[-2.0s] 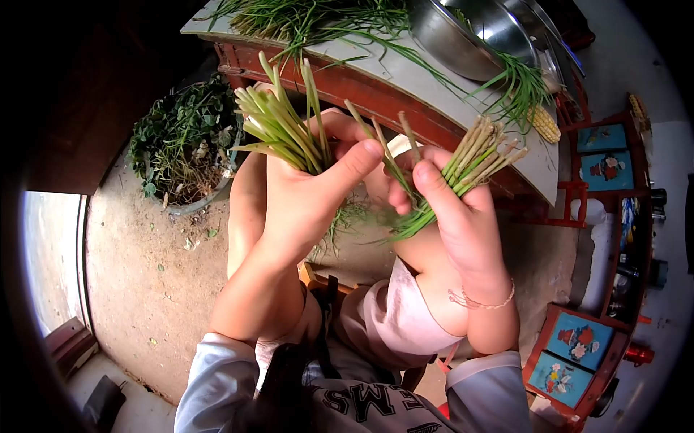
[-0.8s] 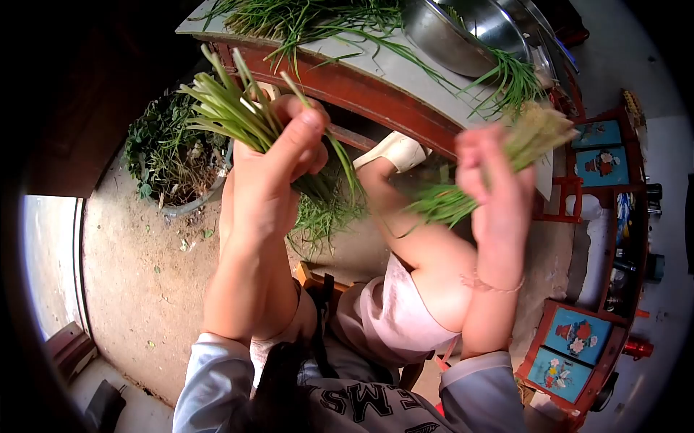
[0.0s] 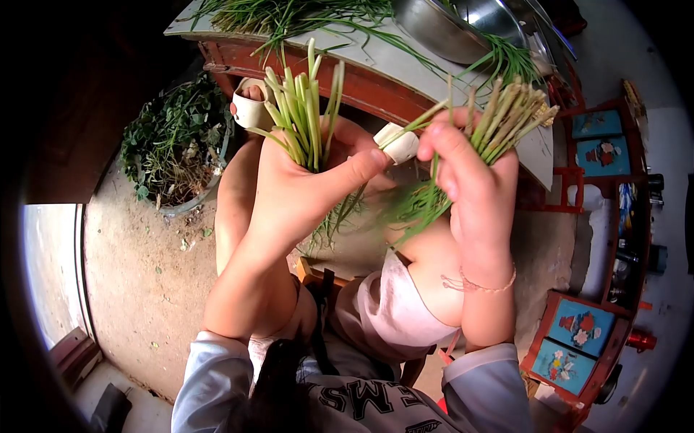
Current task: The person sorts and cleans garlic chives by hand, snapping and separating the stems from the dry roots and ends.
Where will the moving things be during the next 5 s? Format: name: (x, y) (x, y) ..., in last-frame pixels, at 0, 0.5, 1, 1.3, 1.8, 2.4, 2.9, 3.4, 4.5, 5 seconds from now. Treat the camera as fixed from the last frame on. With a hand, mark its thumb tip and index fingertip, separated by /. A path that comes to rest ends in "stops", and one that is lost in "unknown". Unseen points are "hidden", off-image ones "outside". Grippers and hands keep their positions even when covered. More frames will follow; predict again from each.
bunch of cleaned garlic chives with pale stems: (304, 139) (293, 137) (249, 121) (250, 126) (259, 128) (262, 126) (273, 136) (280, 129) (250, 122) (256, 132)
bunch of garlic chives with dry brown ends: (488, 143) (460, 134) (428, 125) (416, 136) (485, 108) (432, 133) (432, 138) (522, 116) (413, 134) (404, 135)
single garlic chive stalk: (399, 134) (391, 132) (341, 103) (349, 123) (362, 120) (361, 118) (360, 126) (382, 122) hidden hidden
single garlic chive stalk: hidden hidden hidden hidden hidden hidden hidden hidden (365, 107) (338, 132)
left hand: (379, 154)/(371, 153) (360, 158)/(350, 160) (324, 135)/(320, 136) (334, 146)/(324, 144) (337, 144)/(329, 144) (337, 138)/(335, 139) (340, 141)/(340, 143) (352, 140)/(352, 149) (256, 85)/(306, 99) (332, 126)/(333, 121)

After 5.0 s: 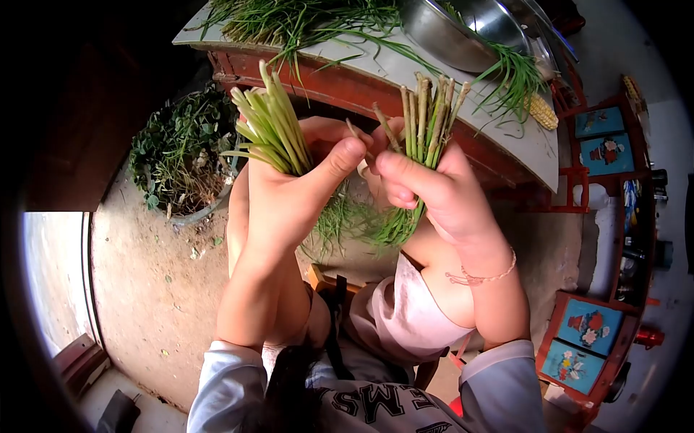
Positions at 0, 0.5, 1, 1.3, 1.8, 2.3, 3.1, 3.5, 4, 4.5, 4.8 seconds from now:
bunch of cleaned garlic chives with pale stems: (284, 146) (226, 132) (256, 134) (274, 137) (272, 141) (214, 121) (287, 150) (289, 153) (227, 131) (288, 137) (295, 143)
bunch of garlic chives with dry brown ends: (425, 149) (429, 145) (407, 149) (417, 141) (421, 148) (432, 158) (429, 153) (430, 157) (436, 157) (439, 146) (421, 155)
single garlic chive stalk: (363, 146) (307, 132) (338, 150) (352, 141) (349, 143) (364, 154) (363, 143) (364, 152) (360, 154) (371, 128) (329, 128)
left hand: (359, 141)/(358, 135) (286, 108)/(296, 111) (323, 128)/(324, 129) (346, 146)/(338, 133) (340, 147)/(336, 147) (264, 109)/(263, 123) (358, 154)/(354, 145) (356, 155)/(355, 152) (278, 113)/(284, 119) (347, 139)/(360, 132) (341, 138)/(374, 126)
right hand: (386, 152)/(380, 153) (390, 141)/(375, 150) (349, 165)/(351, 156) (355, 152)/(361, 141) (359, 163)/(363, 148) (378, 174)/(377, 173) (376, 164)/(374, 172) (375, 169)/(373, 181) (384, 165)/(378, 181) (382, 144)/(372, 153) (364, 151)/(350, 147)

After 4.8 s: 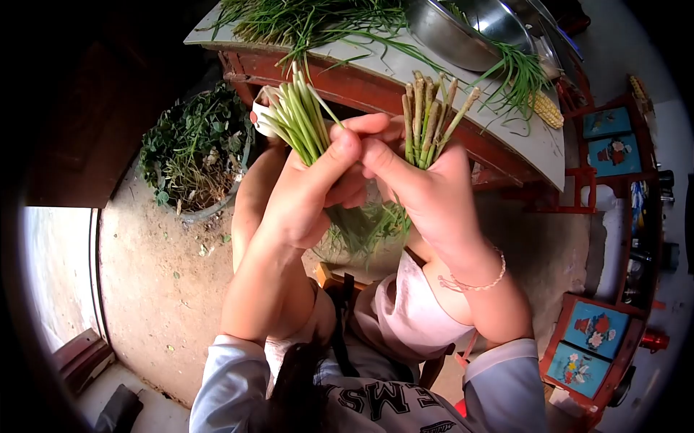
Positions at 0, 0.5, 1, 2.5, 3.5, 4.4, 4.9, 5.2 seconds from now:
bunch of cleaned garlic chives with pale stems: (304, 135) (142, 170) (186, 197) (165, 222) (244, 207) (181, 194) (180, 199) (217, 175)
bunch of garlic chives with dry brown ends: (423, 146) (357, 194) (345, 203) (347, 213) (423, 251) (433, 157) (397, 168) (410, 153)
single garlic chive stalk: (336, 121) (128, 125) hidden hidden (305, 176) (221, 145) (209, 153) (268, 148)
single garlic chive stalk: hidden hidden hidden (334, 190) (354, 216) (284, 191) (272, 192) (309, 194)
left hand: (347, 131)/(379, 120) (145, 129)/(169, 124) (118, 170)/(128, 163) (107, 207)/(103, 215) (324, 217)/(317, 206) (235, 164)/(235, 149) (224, 174)/(236, 164) (275, 165)/(286, 164)
right hand: (368, 142)/(356, 139) (364, 204)/(370, 206) (342, 204)/(349, 206) (341, 200)/(341, 201) (378, 246)/(369, 236) (410, 121)/(399, 120) (372, 149)/(360, 159) (373, 151)/(345, 158)

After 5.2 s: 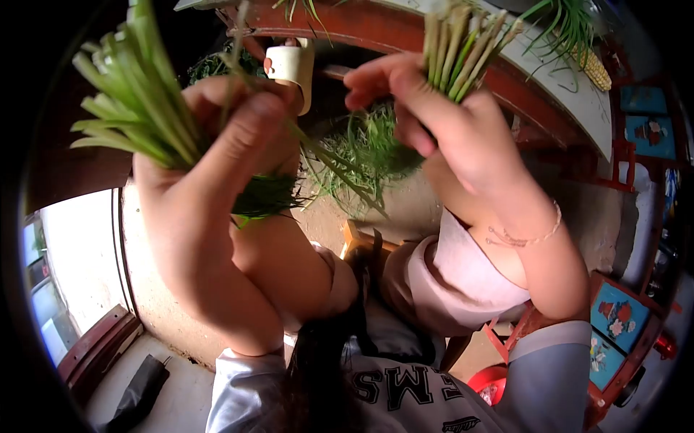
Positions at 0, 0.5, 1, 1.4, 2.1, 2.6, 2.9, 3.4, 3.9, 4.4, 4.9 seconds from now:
bunch of cleaned garlic chives with pale stems: (161, 124) (188, 104) (214, 110) (286, 131) (221, 129) (189, 111) (198, 124) (186, 142) (202, 157) (198, 139) (200, 138)
bunch of garlic chives with dry brown ends: (450, 78) (465, 104) (521, 77) (542, 82) (554, 65) (494, 45) (523, 31) (513, 50) (498, 79) (513, 84) (596, 67)
single garlic chive stalk: (232, 76) (277, 43) (306, 35) (386, 61) (307, 67) (222, 74) (253, 70) (246, 74) (279, 71) (258, 69) (274, 69)
single garlic chive stalk: (298, 135) (340, 93) (422, 45) (423, 53) (397, 64) (312, 50) (360, 41) (349, 54) (356, 65) (365, 74) (384, 69)
left hand: (242, 97)/(263, 96) (327, 68)/(317, 56) (382, 91)/(361, 58) (397, 124)/(389, 102) (334, 129)/(322, 126) (246, 123)/(261, 113) (311, 122)/(324, 136) (308, 110)/(322, 117) (321, 136)/(313, 123) (309, 133)/(321, 145) (322, 143)/(353, 135)
right hand: (396, 72)/(358, 88) (371, 130)/(360, 114) (434, 85)/(424, 95) (445, 82)/(435, 78) (520, 16)/(512, 21) (373, 50)/(369, 30) (338, 50)/(333, 52) (377, 37)/(346, 50) (338, 77)/(353, 75) (364, 81)/(367, 94) (413, 16)/(408, 31)

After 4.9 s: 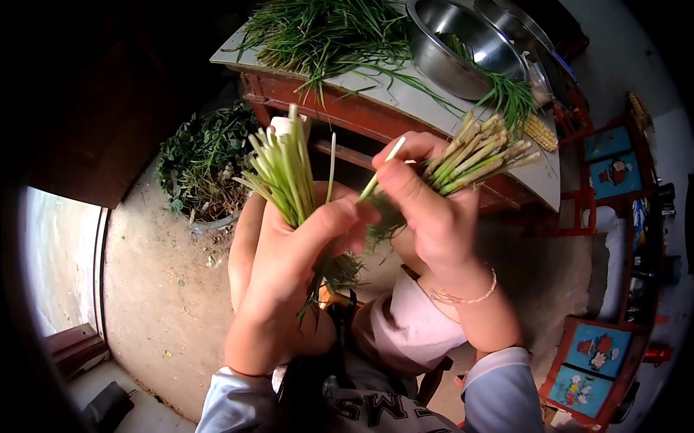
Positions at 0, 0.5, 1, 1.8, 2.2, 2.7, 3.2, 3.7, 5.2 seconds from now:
bunch of cleaned garlic chives with pale stems: (293, 195) (307, 244) (315, 221) (292, 191) (278, 190) (331, 196) (262, 184) (284, 195) (302, 204)
bunch of garlic chives with dry brown ends: (455, 171) (441, 217) (441, 197) (387, 184) (401, 180) (412, 173) (413, 171) (415, 182) (436, 171)
single garlic chive stalk: (374, 182) (347, 204) hidden hidden hidden hidden hidden hidden hidden
single garlic chive stalk: hidden hidden hidden hidden hidden (388, 165) (331, 164) (362, 172) (369, 178)
left hand: (352, 207)/(359, 205) (354, 234)/(357, 207) (367, 230)/(370, 207) (359, 186)/(354, 183) (341, 187)/(345, 187) (364, 197)/(357, 180) (318, 190)/(312, 184) (343, 195)/(335, 192) (350, 202)/(342, 192)
right hand: (385, 167)/(384, 165) (346, 223)/(353, 200) (351, 215)/(358, 199) (361, 209)/(339, 180) (382, 168)/(360, 158) (389, 170)/(358, 147) (381, 162)/(362, 161) (364, 188)/(363, 185) (396, 172)/(387, 173)

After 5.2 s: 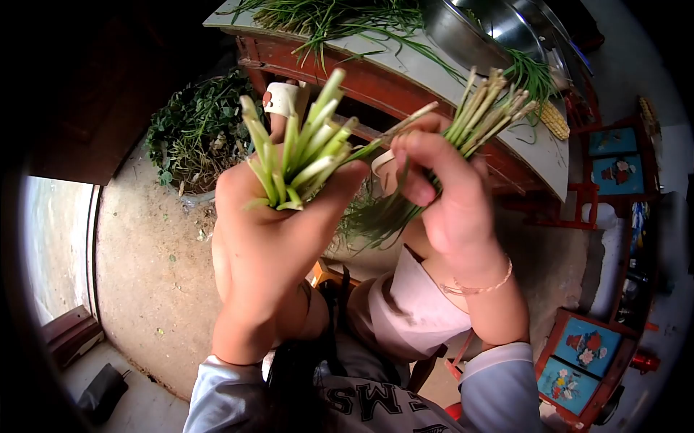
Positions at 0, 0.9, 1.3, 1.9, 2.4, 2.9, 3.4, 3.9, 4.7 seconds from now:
bunch of cleaned garlic chives with pale stems: (291, 173) (212, 165) (239, 179) (257, 181) (226, 166) (216, 151) (262, 160) (283, 187) (289, 192)
bunch of garlic chives with dry brown ends: (461, 141) (404, 135) (414, 140) (418, 142) (432, 123) (424, 123) (461, 140) (480, 161) (467, 156)
single garlic chive stalk: (377, 143) (309, 144) (331, 146) (339, 148) (333, 134) (314, 121) (357, 137) (380, 157) (376, 165)
left hand: (352, 171)/(342, 159) (285, 161)/(284, 179) (310, 171)/(295, 153) (309, 172)/(308, 166) (292, 146)/(302, 162) (276, 139)/(291, 155) (327, 159)/(339, 169) (374, 175)/(372, 161) (377, 185)/(373, 175)
right hand: (412, 138)/(400, 138) (334, 146)/(332, 134) (341, 142)/(345, 144) (350, 144)/(349, 147) (380, 116)/(378, 122) (384, 108)/(393, 128) (387, 122)/(380, 115) (399, 162)/(397, 144) (398, 149)/(393, 137)

